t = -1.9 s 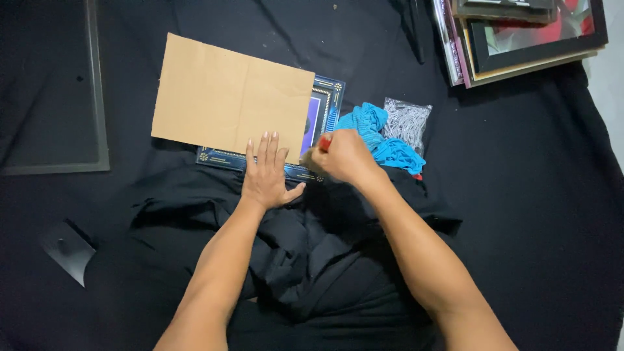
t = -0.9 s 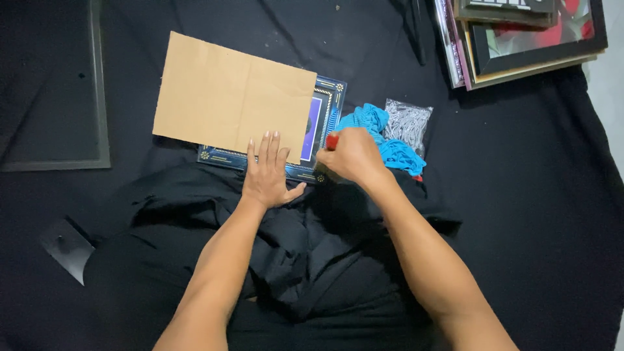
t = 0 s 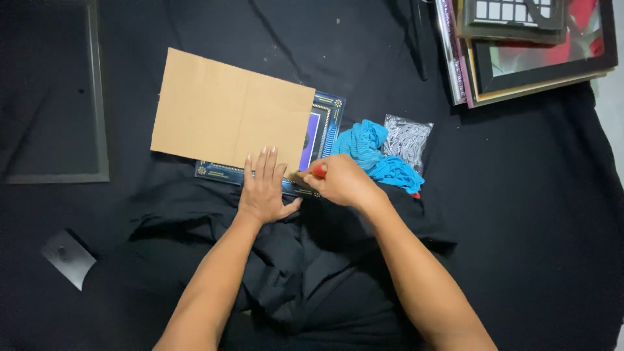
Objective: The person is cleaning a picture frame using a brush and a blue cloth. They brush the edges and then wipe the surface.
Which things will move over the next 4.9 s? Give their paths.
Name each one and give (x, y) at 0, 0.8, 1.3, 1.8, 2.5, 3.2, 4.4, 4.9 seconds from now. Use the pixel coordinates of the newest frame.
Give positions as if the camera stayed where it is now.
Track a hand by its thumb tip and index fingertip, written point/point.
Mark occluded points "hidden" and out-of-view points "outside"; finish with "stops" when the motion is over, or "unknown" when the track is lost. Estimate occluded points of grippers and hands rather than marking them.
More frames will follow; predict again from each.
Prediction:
red-handled paintbrush: (307, 175) (324, 149) (321, 172) (317, 162) (321, 161) (333, 137) (347, 107) (334, 126)
right hand: (310, 176)/(311, 176) (321, 146)/(322, 152) (316, 160)/(324, 166) (317, 160)/(323, 165) (315, 159)/(319, 161) (329, 142)/(334, 147) (346, 109)/(346, 107) (337, 117)/(341, 120)

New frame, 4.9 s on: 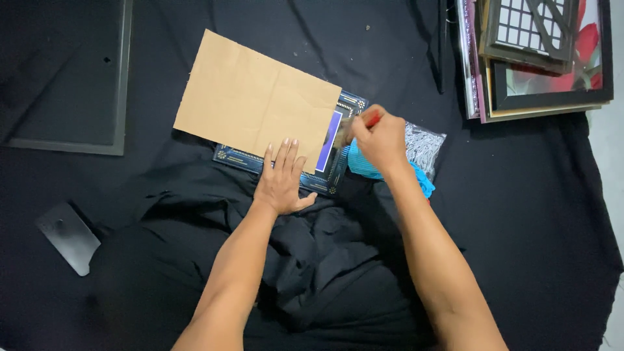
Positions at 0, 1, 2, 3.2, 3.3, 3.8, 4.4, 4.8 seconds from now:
red-handled paintbrush: (355, 126) (351, 123) (331, 164) (323, 166) (328, 163) (322, 160) (322, 164) (336, 161)
right hand: (359, 118)/(361, 121) (354, 126)/(353, 126) (335, 163)/(332, 166) (329, 166)/(324, 167) (332, 162)/(328, 164) (325, 156)/(333, 165) (328, 160)/(332, 166) (337, 153)/(334, 155)

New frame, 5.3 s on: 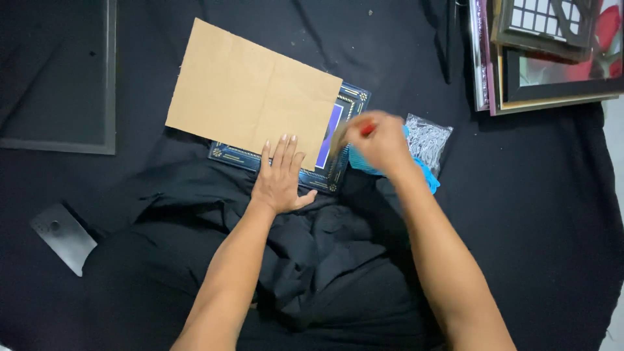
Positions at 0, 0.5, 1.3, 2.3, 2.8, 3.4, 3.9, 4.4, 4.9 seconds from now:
red-handled paintbrush: (349, 135) (354, 108) (339, 161) (346, 161) (351, 147) (376, 106) (375, 96) (368, 129) (349, 134)
right hand: (353, 133)/(350, 127) (358, 115)/(357, 108) (340, 162)/(338, 161) (344, 163)/(343, 162) (351, 146)/(350, 144) (375, 109)/(375, 102) (370, 104)/(372, 96) (369, 125)/(367, 124) (348, 137)/(349, 137)

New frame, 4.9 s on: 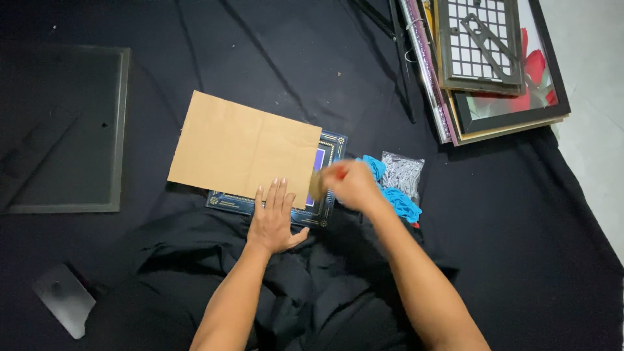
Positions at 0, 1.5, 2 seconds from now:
left hand: (304, 227)/(291, 193) (269, 198)/(277, 170) (281, 189)/(280, 168)

